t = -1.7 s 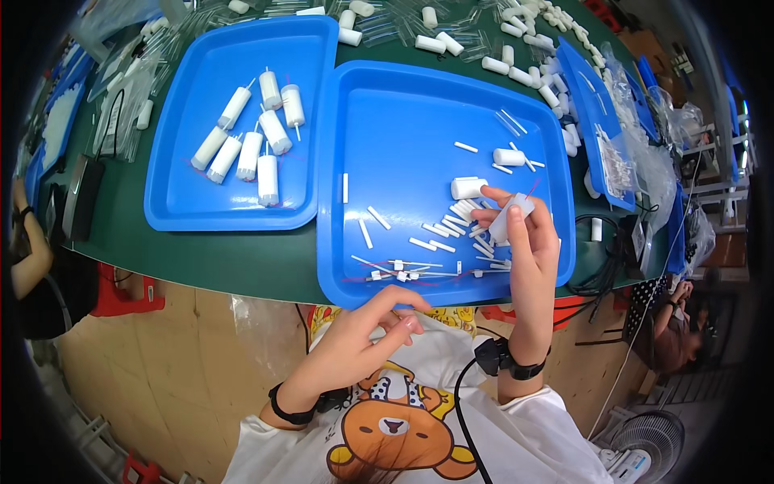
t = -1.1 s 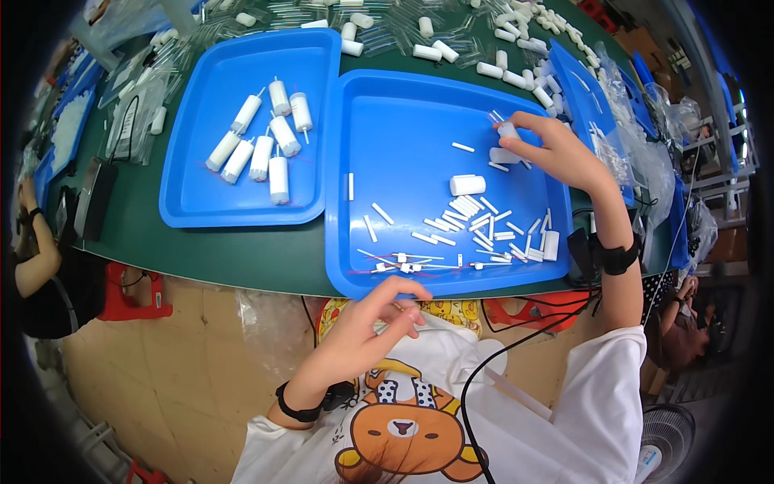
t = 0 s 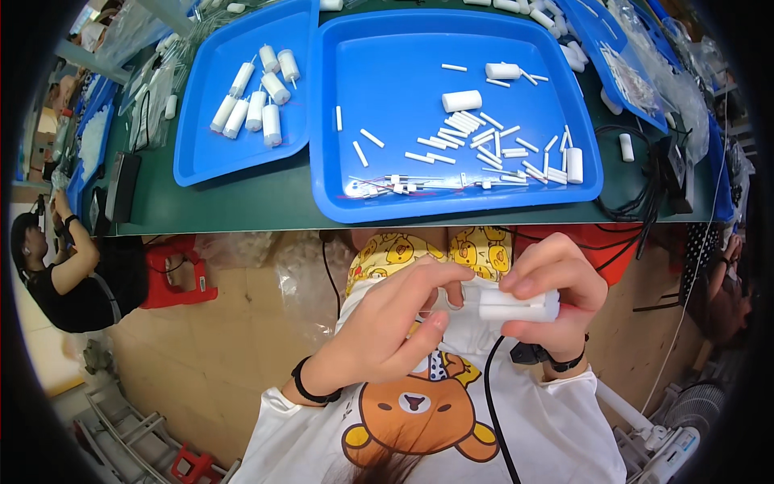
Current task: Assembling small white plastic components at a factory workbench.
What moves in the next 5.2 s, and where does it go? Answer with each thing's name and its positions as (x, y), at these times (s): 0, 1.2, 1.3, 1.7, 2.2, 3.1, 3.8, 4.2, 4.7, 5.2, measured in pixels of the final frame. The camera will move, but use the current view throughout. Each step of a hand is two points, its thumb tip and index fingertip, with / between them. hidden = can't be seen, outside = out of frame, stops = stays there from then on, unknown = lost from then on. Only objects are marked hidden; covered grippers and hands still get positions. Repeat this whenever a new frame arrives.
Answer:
capped white cylinder assembly with red wires: (518, 305) (469, 274) (466, 277) (458, 282) (445, 277) (449, 270) (444, 245) (442, 242) (446, 243) (439, 247)
left hand: (442, 315)/(464, 272) (457, 279)/(483, 263) (456, 275)/(484, 264) (449, 274)/(486, 282) (444, 279)/(462, 259) (453, 268)/(467, 264) (455, 247)/(461, 259) (447, 254)/(447, 270) (460, 241)/(463, 252) (441, 241)/(452, 250)
right hand: (490, 335)/(509, 289) (490, 281)/(490, 246) (483, 280)/(479, 252) (467, 280)/(475, 253) (460, 305)/(460, 270) (468, 265)/(446, 254) (416, 263)/(427, 246) (414, 256)/(413, 233) (423, 269)/(423, 235) (419, 279)/(425, 237)

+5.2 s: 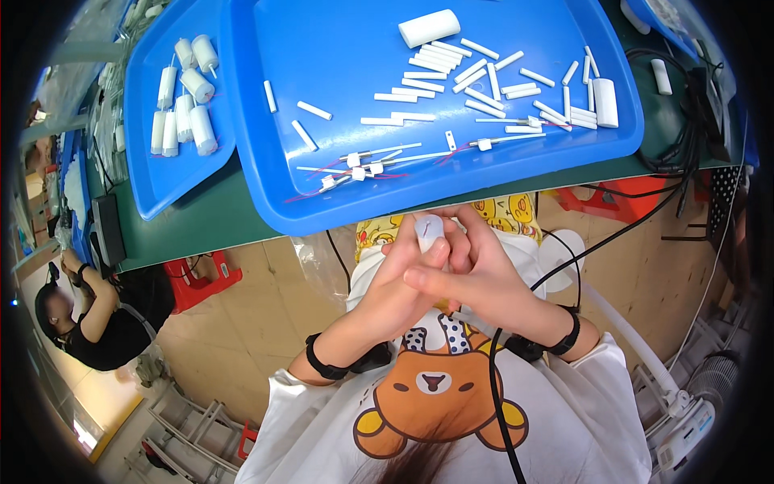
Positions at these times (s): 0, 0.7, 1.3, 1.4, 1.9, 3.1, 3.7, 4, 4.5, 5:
capped white cylinder assembly with red wires: (431, 236) (441, 234) (408, 301) (339, 286) (165, 137) stops
white plastic cylinder: (429, 28) (429, 28) (429, 28) (429, 28) (429, 28) (279, 227) (276, 239) (290, 228) (361, 197) (392, 199)
thin rod with white plug and red wires: hidden hidden hidden hidden hidden (358, 163) (349, 161) (349, 134) (429, 163) (476, 183)
left hand: (433, 225)/(453, 226) (436, 238)/(460, 240) (387, 308)/(484, 268) (295, 304)/(401, 234) (154, 214)/(166, 170) (284, 240)/(262, 201) (279, 255)/(249, 207) (295, 243)/(261, 197) (367, 217)/(332, 156) (400, 217)/(372, 161)
right hand: (412, 274)/(419, 210) (411, 257)/(410, 219) (434, 363)/(520, 214) (442, 351)/(525, 218) (464, 305)/(493, 234) (514, 248)/(518, 235) (389, 144)/(379, 136) (392, 123)/(379, 113) (446, 179)/(407, 126) (491, 172)/(445, 165)

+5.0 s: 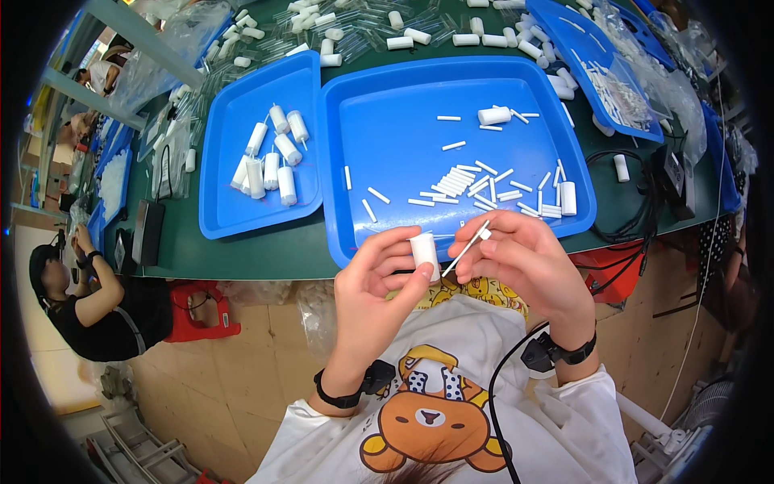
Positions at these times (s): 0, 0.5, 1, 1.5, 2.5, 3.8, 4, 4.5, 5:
white plastic cylinder: (424, 257) (439, 266) (429, 288) (417, 298) (361, 305) (361, 252) (364, 252) (372, 210) (381, 168)
thin rod with white plug and red wires: (476, 240) (468, 264) (461, 286) (463, 289) (402, 297) (386, 220) (388, 219) (405, 186) (398, 182)
white plastic cylinder: (493, 116) (493, 116) (493, 116) (493, 116) (493, 116) (500, 108) (469, 157) stops
large clear plastic bag of white caps: (680, 111) (680, 111) (680, 111) (680, 111) (680, 111) (680, 111) (680, 111) (683, 95) (711, 101)
left hand: (429, 267)/(415, 231) (442, 276)/(433, 239) (433, 293)/(430, 264) (458, 296)/(456, 280) (396, 302)/(403, 284) (385, 228)/(381, 218) (385, 226)/(380, 217) (400, 199)/(380, 175) (403, 214)/(389, 180)
right hand: (485, 238)/(459, 235) (460, 273)/(461, 260) (461, 277)/(458, 269) (463, 290)/(452, 280) (544, 178)/(540, 170) (517, 89)/(523, 72) (561, 135)/(553, 99) (699, 132)/(704, 134) unknown

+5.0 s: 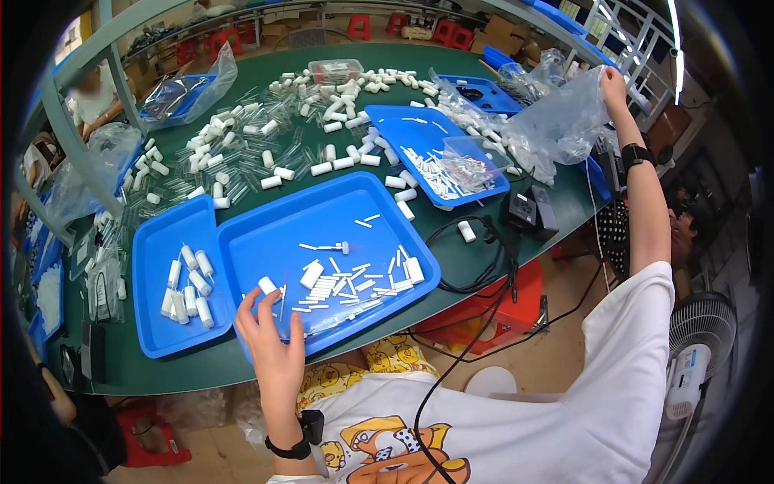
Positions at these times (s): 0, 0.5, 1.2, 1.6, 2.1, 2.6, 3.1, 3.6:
large clear plastic bag of white caps: (556, 123) (571, 124) (598, 98) (324, 149) (294, 191) (294, 200) (308, 197) (320, 214)
left hand: (292, 320)/(276, 297) (293, 318)/(281, 301) (388, 323)/(352, 260) (293, 334)/(302, 234) (224, 271)/(271, 235) (236, 270)/(289, 241) (235, 274)/(295, 248) (235, 278)/(298, 254)
right hand: (600, 69)/(599, 72) (629, 49)/(626, 48) unknown

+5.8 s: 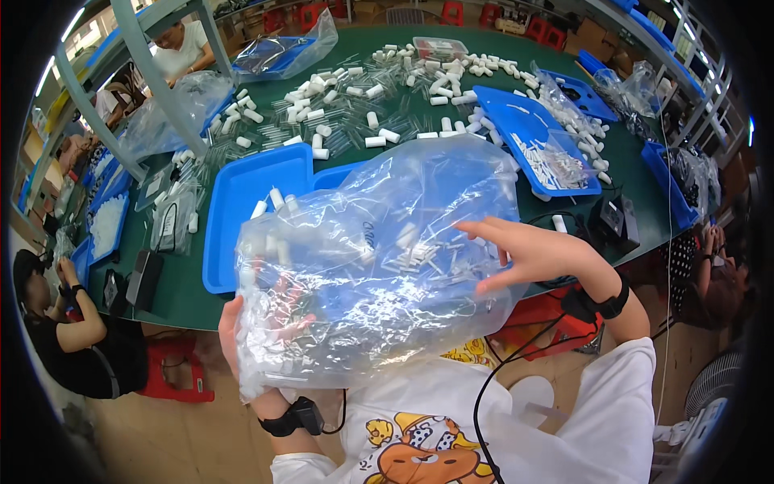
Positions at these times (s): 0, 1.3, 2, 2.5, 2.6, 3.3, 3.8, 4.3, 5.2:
large clear plastic bag of white caps: (381, 266) (364, 270) (347, 267) (353, 271) (346, 271) (391, 171) (404, 145) (438, 160) (444, 174)
left hand: (237, 300)/(259, 265) (226, 312)/(250, 279) (244, 308)/(269, 274) (257, 289)/(284, 257) (255, 277)/(282, 244) (305, 126)/(338, 113) (298, 95)/(333, 100) (354, 103)/(350, 100) (352, 144)/(350, 129)
right hand: (483, 296)/(462, 229) (479, 240)/(472, 228) (347, 316)/(325, 311) (303, 331)/(262, 277) (305, 330)/(260, 270) (335, 235)/(301, 147) (417, 76)/(364, 72) (478, 78)/(410, 90) (484, 124)/(490, 119)

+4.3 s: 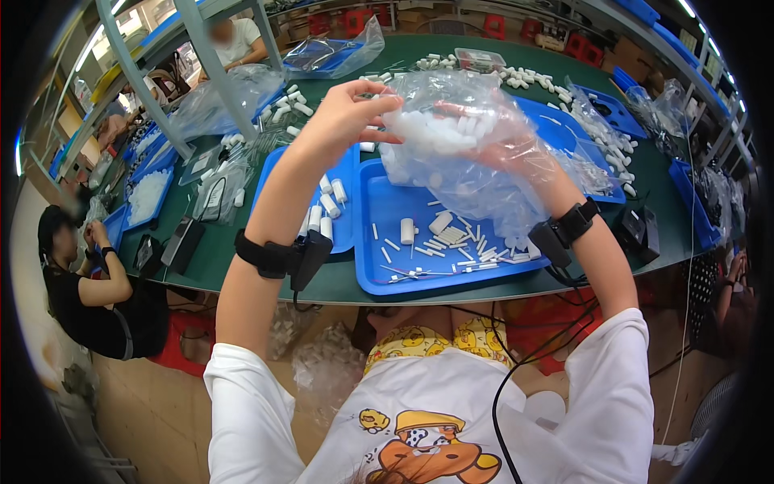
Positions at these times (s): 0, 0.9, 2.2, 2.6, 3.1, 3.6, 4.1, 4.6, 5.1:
large clear plastic bag of white caps: (472, 151) (477, 168) (454, 116) (463, 128) (510, 133) (458, 142) (460, 118) (463, 123) (436, 155)
left hand: (402, 96)/(398, 95) (396, 136)/(395, 124) (342, 22)/(346, 39) outside outside outside/(455, 4) (373, 160)/(375, 143) (391, 128)/(392, 130) (365, 75)/(356, 84)
right hand: (508, 82)/(449, 90) (513, 122)/(518, 119) outside/(585, 3) (589, 46)/(578, 51) (576, 21)/(581, 9) (465, 76)/(479, 70) (374, 136)/(404, 139) (440, 242)/(453, 226) (534, 204)/(534, 200)

